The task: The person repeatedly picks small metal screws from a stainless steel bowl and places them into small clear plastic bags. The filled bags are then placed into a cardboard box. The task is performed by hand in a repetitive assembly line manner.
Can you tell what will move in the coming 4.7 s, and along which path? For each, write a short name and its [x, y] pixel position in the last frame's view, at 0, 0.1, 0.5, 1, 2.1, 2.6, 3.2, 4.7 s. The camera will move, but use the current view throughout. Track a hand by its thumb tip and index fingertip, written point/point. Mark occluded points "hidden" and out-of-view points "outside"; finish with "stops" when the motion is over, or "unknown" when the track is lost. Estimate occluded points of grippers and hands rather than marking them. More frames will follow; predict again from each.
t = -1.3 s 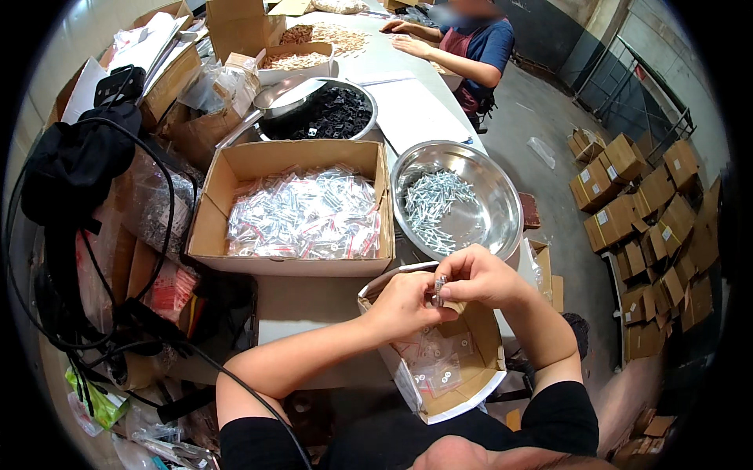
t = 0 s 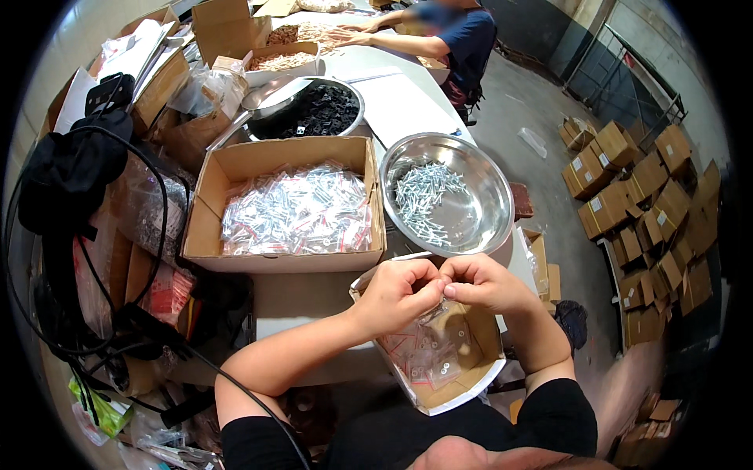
small clear plastic bag: hidden hidden hidden [417, 359] [432, 319] [436, 325] [432, 316] [429, 312]
left hand: [440, 282]/[435, 289] [439, 282]/[435, 289] [392, 240]/[393, 227] [401, 357]/[413, 350] [433, 303]/[428, 298] [441, 307]/[435, 302] [442, 296]/[441, 292] [441, 292]/[438, 290]
right hand: [443, 291]/[441, 292] [443, 291]/[441, 293] [472, 252]/[474, 251] [448, 234]/[447, 220] [458, 225]/[454, 220] [457, 226]/[457, 215] [446, 220]/[445, 214] [462, 220]/[464, 216]

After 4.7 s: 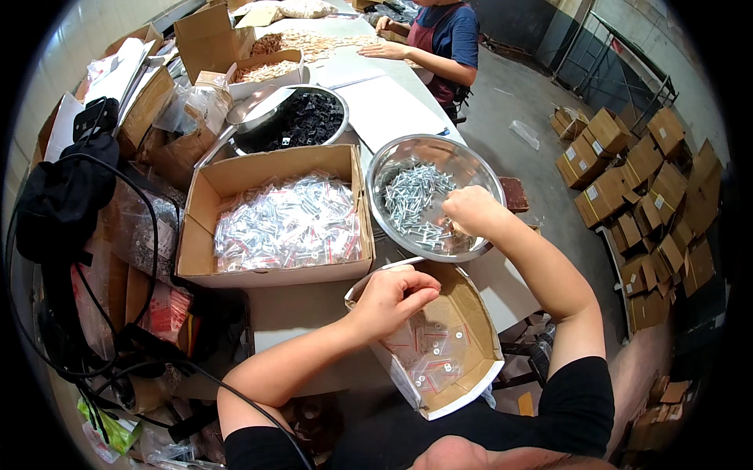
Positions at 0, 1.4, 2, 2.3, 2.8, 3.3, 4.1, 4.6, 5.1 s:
bunch of small metal screws: [447, 222] [453, 223] [413, 295] [417, 295] [427, 314] hidden hidden hidden hidden
left hand: [437, 296]/[433, 294] [441, 305]/[419, 301] [438, 309]/[437, 290] [444, 311]/[438, 287] [428, 283]/[424, 283] [408, 273]/[410, 261] [433, 323]/[438, 314] [439, 319]/[436, 315] [441, 319]/[431, 313]
right hand: [456, 220]/[458, 216] [460, 227]/[458, 221] [427, 297]/[417, 285] [434, 302]/[431, 292] [438, 286]/[439, 278] [460, 234]/[465, 232] [443, 234]/[440, 226] [447, 228]/[446, 217] [442, 220]/[442, 215]

